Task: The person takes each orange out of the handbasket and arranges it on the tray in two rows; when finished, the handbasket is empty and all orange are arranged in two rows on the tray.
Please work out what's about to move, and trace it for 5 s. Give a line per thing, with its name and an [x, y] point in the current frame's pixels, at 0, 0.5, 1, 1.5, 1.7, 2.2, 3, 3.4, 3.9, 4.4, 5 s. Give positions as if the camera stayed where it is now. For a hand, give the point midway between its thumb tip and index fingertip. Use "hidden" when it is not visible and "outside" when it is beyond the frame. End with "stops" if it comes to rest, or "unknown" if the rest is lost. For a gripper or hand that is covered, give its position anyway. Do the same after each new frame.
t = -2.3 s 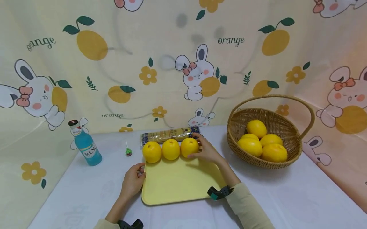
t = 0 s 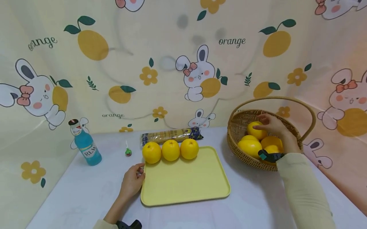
orange: [256, 130] [256, 130] [256, 130] [257, 128] [255, 124] [252, 122] [231, 133] [213, 136] [209, 140] [209, 144] [209, 147]
right hand: [258, 122] [259, 126] [260, 127] [262, 125] [261, 122] [258, 122] [238, 133] [220, 137] [212, 138] [213, 144] [213, 146]

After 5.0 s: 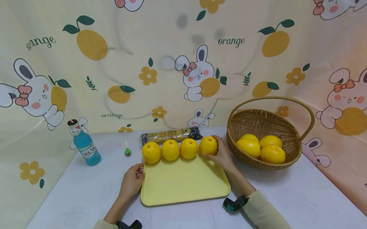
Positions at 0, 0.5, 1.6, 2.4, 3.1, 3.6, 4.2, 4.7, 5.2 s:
orange: [271, 142] [271, 142] [271, 142] [271, 142] [271, 142] [270, 141] [270, 139] [267, 127] [255, 134]
right hand: [212, 145] [210, 144] [211, 140] [253, 115] [268, 129] [269, 139] [269, 136] [265, 123] [251, 130]

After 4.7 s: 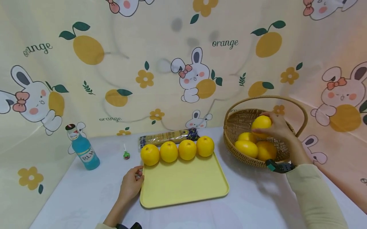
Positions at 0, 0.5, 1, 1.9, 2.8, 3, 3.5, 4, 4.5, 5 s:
orange: [261, 126] [248, 132] [217, 137] [164, 162] [156, 172] [157, 173] [153, 172] stops
right hand: [261, 122] [248, 129] [219, 133] [164, 160] [158, 171] [160, 172] [157, 170] [158, 171] [157, 171] [178, 156]

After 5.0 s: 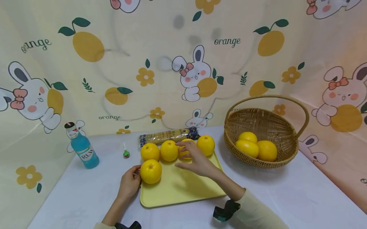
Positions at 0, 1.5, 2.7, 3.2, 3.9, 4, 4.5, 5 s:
orange: [267, 151] [267, 151] [267, 150] [267, 136] [250, 127] [245, 129] [222, 144] [196, 156]
right hand: [179, 155] [257, 131] [266, 142] [267, 130] [253, 123] [249, 126] [221, 141] [195, 155]

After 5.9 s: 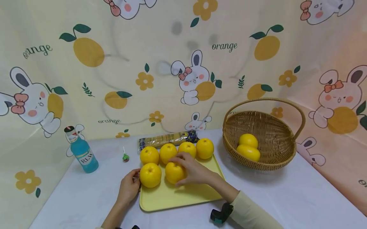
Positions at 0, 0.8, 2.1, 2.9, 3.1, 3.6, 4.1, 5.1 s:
orange: [248, 141] [248, 141] [248, 141] [248, 141] [248, 141] [248, 141] [248, 140] [248, 134]
right hand: [176, 173] [175, 171] [232, 131] [252, 125] [254, 128] [255, 132] [253, 135] [252, 131]

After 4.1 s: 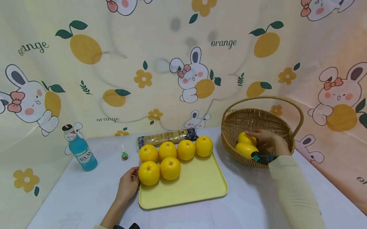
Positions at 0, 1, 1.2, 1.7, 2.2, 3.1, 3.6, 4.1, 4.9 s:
orange: [247, 139] [247, 132] [247, 129] [242, 127] [227, 133] [193, 166] stops
right hand: [252, 133] [251, 129] [251, 127] [246, 125] [231, 132] [196, 164] [194, 164] [198, 159] [237, 124]

